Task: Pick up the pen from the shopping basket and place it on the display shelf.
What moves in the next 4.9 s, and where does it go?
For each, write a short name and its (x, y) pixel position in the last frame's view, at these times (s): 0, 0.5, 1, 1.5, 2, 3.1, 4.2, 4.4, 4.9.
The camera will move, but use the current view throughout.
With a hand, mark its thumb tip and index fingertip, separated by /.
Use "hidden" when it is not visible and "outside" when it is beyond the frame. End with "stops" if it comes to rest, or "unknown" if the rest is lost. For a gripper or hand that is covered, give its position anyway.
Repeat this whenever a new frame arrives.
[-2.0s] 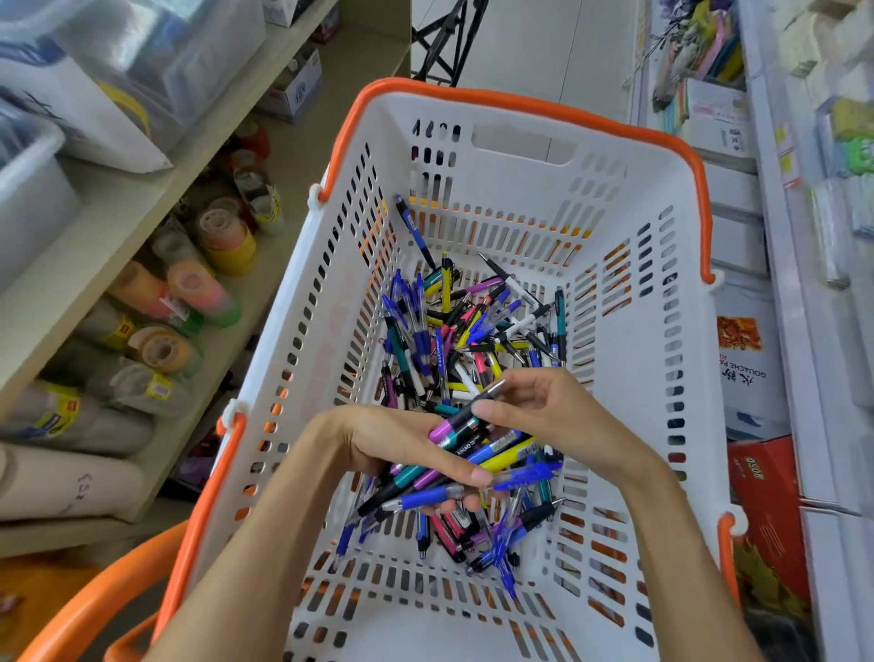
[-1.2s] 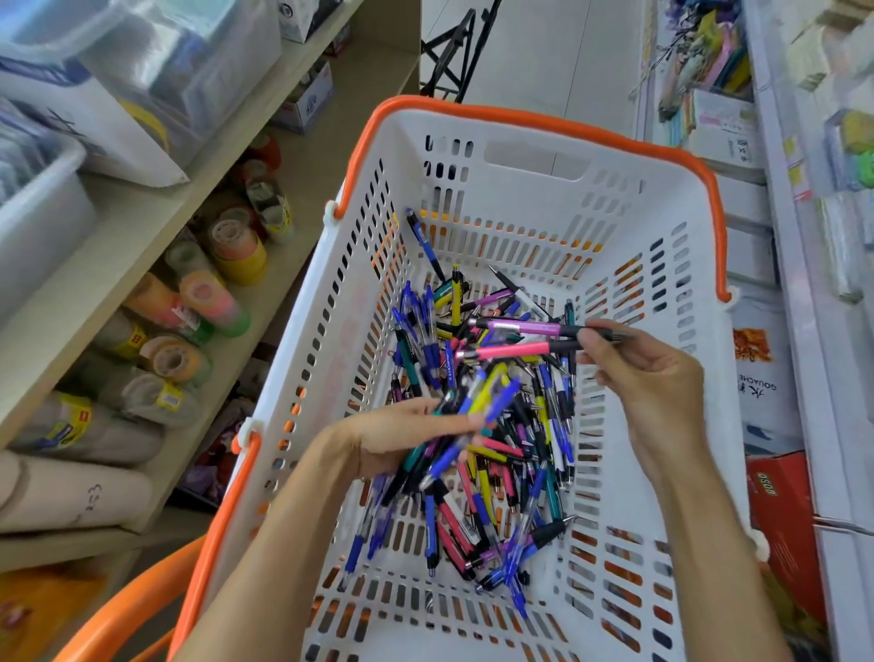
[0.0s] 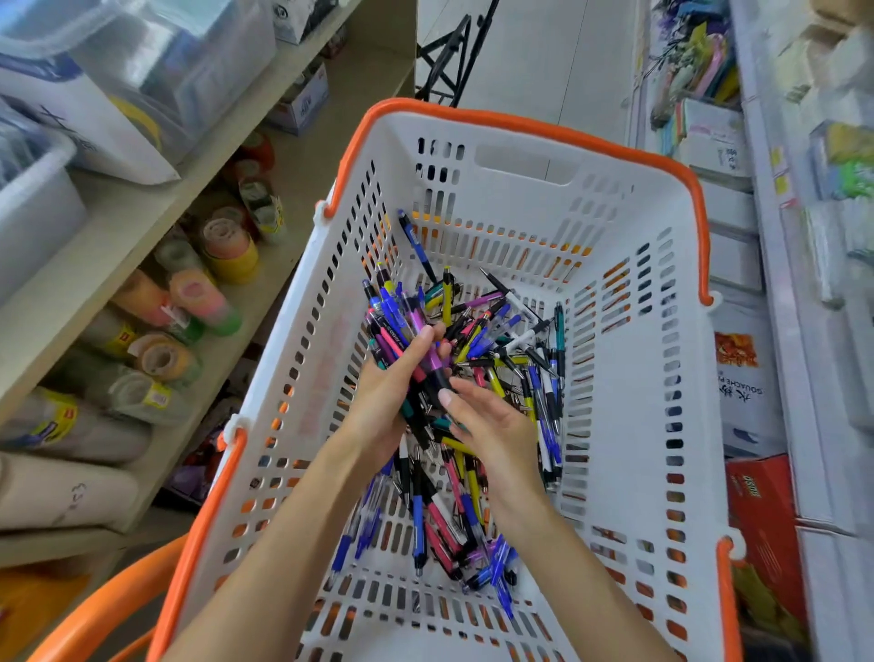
bunch of assorted pens: (406, 358) (442, 376) (425, 376) outside hidden hidden hidden hidden hidden
purple pen with black grip: (427, 344) (467, 367) (346, 429) outside hidden hidden hidden hidden hidden
translucent blue pen: (399, 328) (446, 353) (431, 363) outside hidden hidden hidden hidden hidden
pink pen with black grip: (407, 360) (440, 377) (418, 391) outside hidden hidden hidden hidden hidden
left hand: (432, 332)/(443, 328) (489, 369)/(488, 354) (462, 400)/(455, 423) (52, 593)/(110, 578) unknown
right hand: (442, 394)/(445, 379) (490, 404)/(458, 394) (486, 343)/(452, 343) (37, 449)/(87, 417) unknown

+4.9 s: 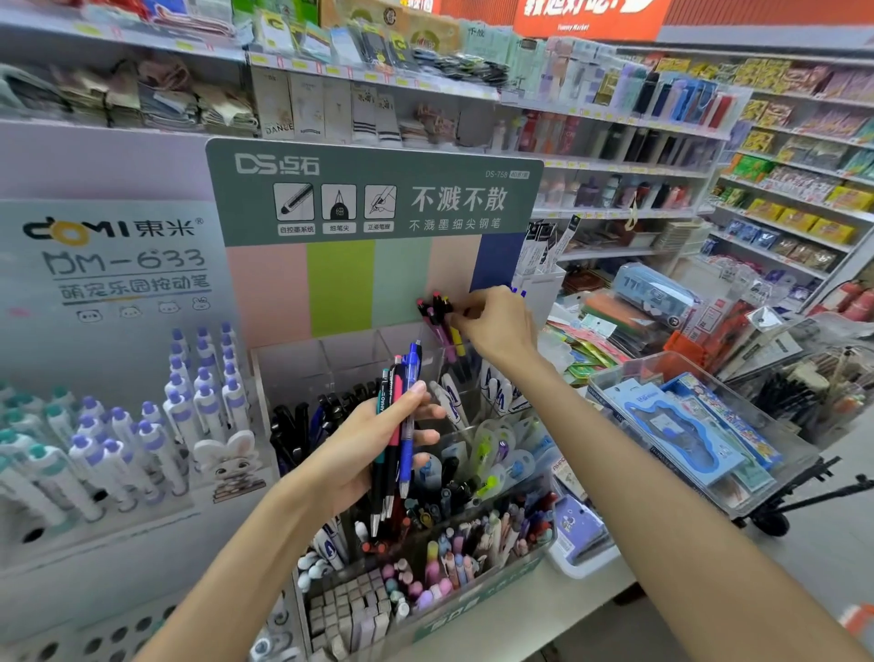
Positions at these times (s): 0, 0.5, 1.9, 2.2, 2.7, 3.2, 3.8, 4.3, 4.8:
bunch of assorted pens: (392, 434) (403, 431) (426, 426) (405, 422) (397, 426) (411, 427) (392, 416) (411, 420) (437, 436)
blue pen with black grip: hidden (442, 378) (443, 325) stops
translucent blue pen: (408, 416) (418, 418) (458, 383) (564, 279) (497, 309) stops
pink pen with black grip: (395, 426) (407, 407) (436, 403) (417, 399) (407, 405) (427, 399) (518, 281) (464, 324) (463, 317)
left hand: (428, 383)/(440, 399) (437, 377)/(460, 383) (478, 377)/(492, 379) (450, 366)/(468, 375) (435, 393)/(432, 387) (444, 381)/(451, 380) (411, 358)/(437, 359) (424, 358)/(454, 372) (454, 385)/(474, 396)
right hand: (453, 314)/(452, 305) (454, 344)/(440, 339) (476, 351)/(464, 354) (601, 272)/(596, 270) (505, 295)/(512, 296) (429, 344)/(426, 352) (542, 259)/(541, 257) (466, 300)/(469, 294) (439, 357)/(426, 359)

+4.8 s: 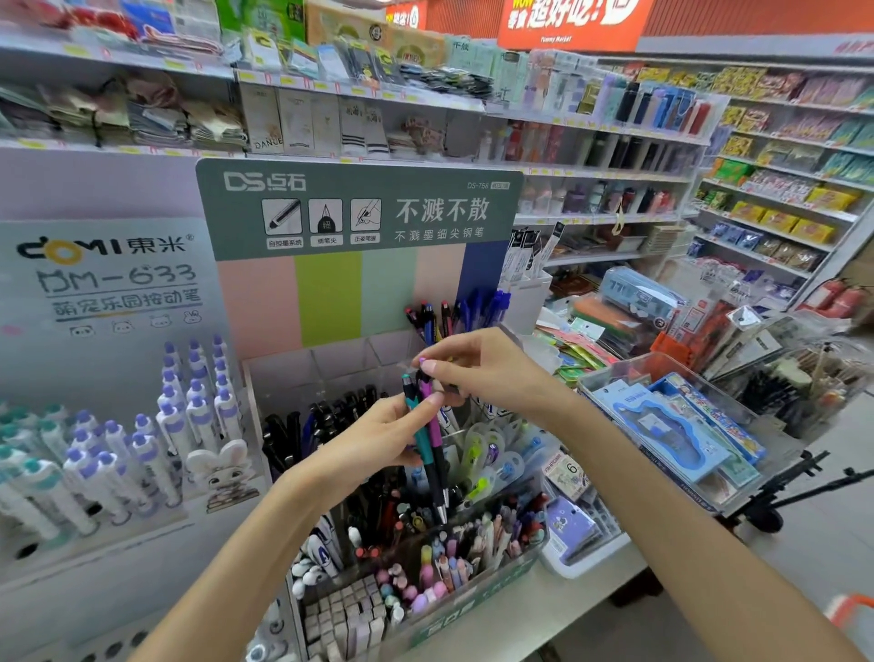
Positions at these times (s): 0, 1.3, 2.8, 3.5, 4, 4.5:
left hand: (441, 390)/(461, 399) (466, 302)/(447, 295) outside outside outside outside
right hand: (426, 363)/(413, 365) (508, 359)/(504, 346) outside outside outside outside

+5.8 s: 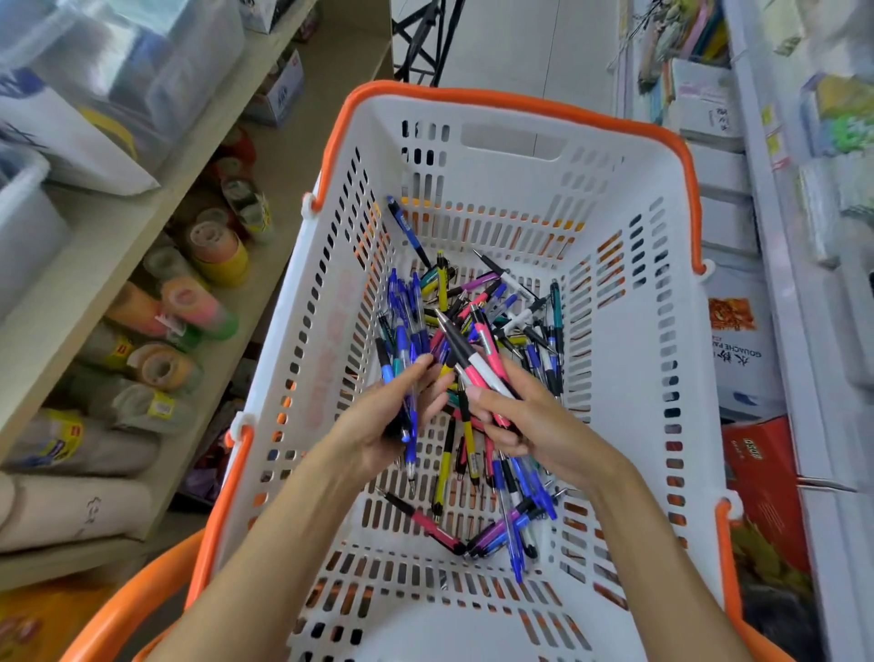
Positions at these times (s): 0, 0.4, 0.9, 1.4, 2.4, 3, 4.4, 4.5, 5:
second bunch of assorted pens: (402, 389) (416, 399) (411, 406) (397, 368) (442, 412) (407, 398) (392, 357) (382, 358) (419, 437)
white pen with black grip: (485, 371) (533, 341) (505, 375) (483, 369) (544, 343) (498, 359) (503, 340) (509, 351) (523, 373)
pink pen with black grip: (474, 375) (527, 358) (500, 370) (473, 383) (506, 373) hidden (481, 368) (483, 385) (477, 430)
pink pen with black grip: (493, 352) (544, 337) (505, 361) (522, 352) (559, 332) (500, 339) (488, 337) (492, 344) (512, 376)
left hand: (430, 359)/(444, 362) (453, 401)/(456, 413) (454, 391)/(464, 408) (422, 336)/(430, 320) (484, 403)/(493, 417) (443, 372)/(453, 380) (423, 325)/(423, 353) (408, 317)/(418, 341) (473, 418)/(471, 448)
right hand: (463, 390)/(455, 359) (509, 355)/(493, 356) (492, 386)/(491, 362) (449, 385)/(436, 401) (525, 337)/(506, 340) (482, 363)/(487, 346) (479, 361)/(446, 374) (484, 379)/(464, 388) (487, 419)/(496, 417)

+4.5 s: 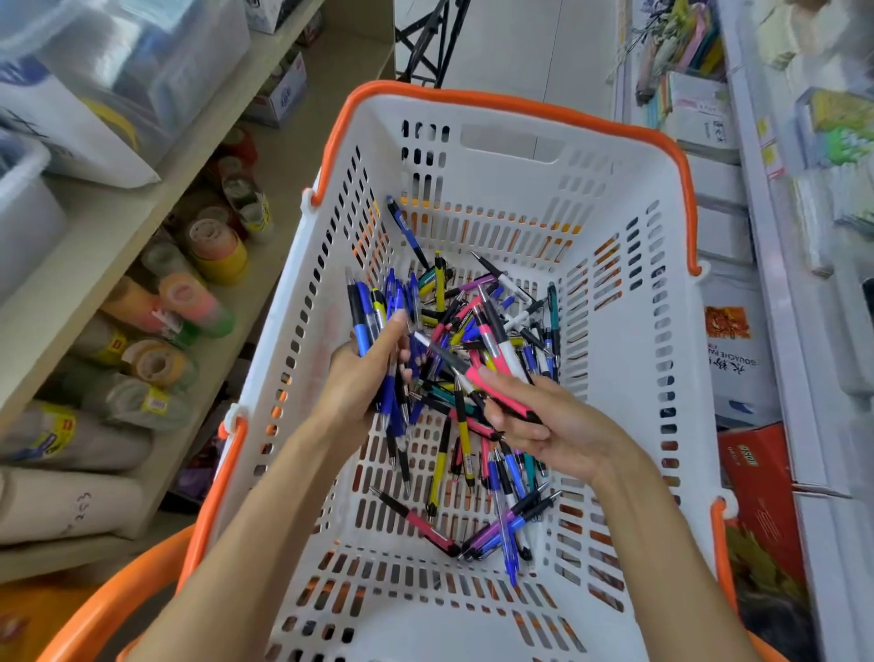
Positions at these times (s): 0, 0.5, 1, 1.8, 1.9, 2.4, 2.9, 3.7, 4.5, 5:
second bunch of assorted pens: (380, 355) (416, 434) (426, 436) (407, 367) (404, 363) (400, 373) (442, 433) (452, 424) (457, 421) (451, 427)
white pen with black grip: (507, 349) (521, 371) (518, 362) (461, 368) (482, 361) (508, 369) (476, 438) (489, 411) hidden hidden
pink pen with black grip: (481, 382) (474, 428) (464, 435) (415, 336) (409, 329) (409, 330) hidden hidden hidden hidden
pink pen with black grip: (490, 341) (510, 374) (504, 361) (447, 373) (448, 381) (431, 385) hidden hidden hidden hidden
left hand: (407, 314)/(416, 338) (470, 415)/(467, 445) (480, 418)/(486, 450) (442, 345)/(436, 359) (434, 344)/(441, 350) (435, 344)/(448, 355) (481, 419)/(492, 437) (490, 429)/(466, 430) (504, 457)/(482, 455) (482, 357)/(493, 428)
right hand: (482, 376)/(461, 386) (485, 416)/(493, 415) (474, 394)/(500, 406) (452, 374)/(440, 406) (469, 367)/(455, 383) (520, 366)/(515, 369) (471, 403)/(483, 400) (487, 337)/(488, 331) (473, 357)/(473, 362) (503, 328)/(490, 355)

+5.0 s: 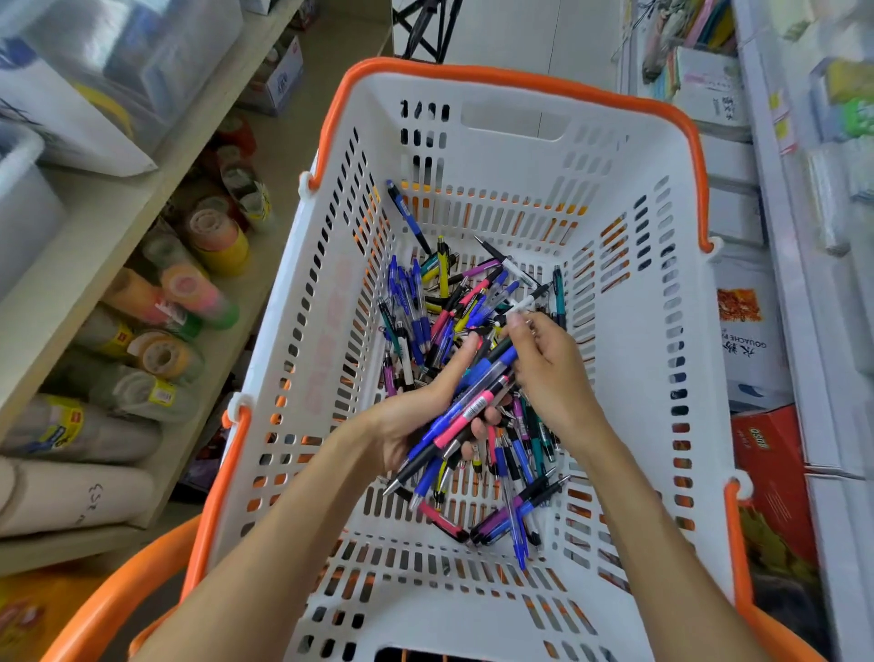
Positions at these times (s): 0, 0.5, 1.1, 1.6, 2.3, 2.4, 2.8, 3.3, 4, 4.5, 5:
second bunch of assorted pens: (457, 412) (424, 371) (395, 341) (432, 363) (467, 401) (469, 399) (470, 401) (461, 407) (402, 344) (435, 340) (458, 366)
white pen with black grip: hidden hidden hidden (444, 336) (495, 396) (498, 396) hidden hidden hidden hidden hidden
left hand: (488, 341)/(500, 413) (469, 348)/(473, 356) (429, 304)/(448, 306) (481, 375)/(471, 368) (498, 436)/(489, 425) (502, 433)/(490, 424) (502, 445)/(493, 428) (503, 425)/(496, 430) (436, 310)/(450, 304) (483, 335)/(480, 317) (499, 382)/(485, 393)
right hand: (509, 311)/(496, 339) (574, 292)/(574, 312) (462, 343)/(462, 313) (527, 302)/(496, 328) (492, 339)/(472, 337) (495, 334)/(476, 337) (499, 324)/(495, 336) (607, 281)/(589, 285) (455, 369)/(451, 352) (495, 360)/(449, 370) (529, 306)/(490, 304)

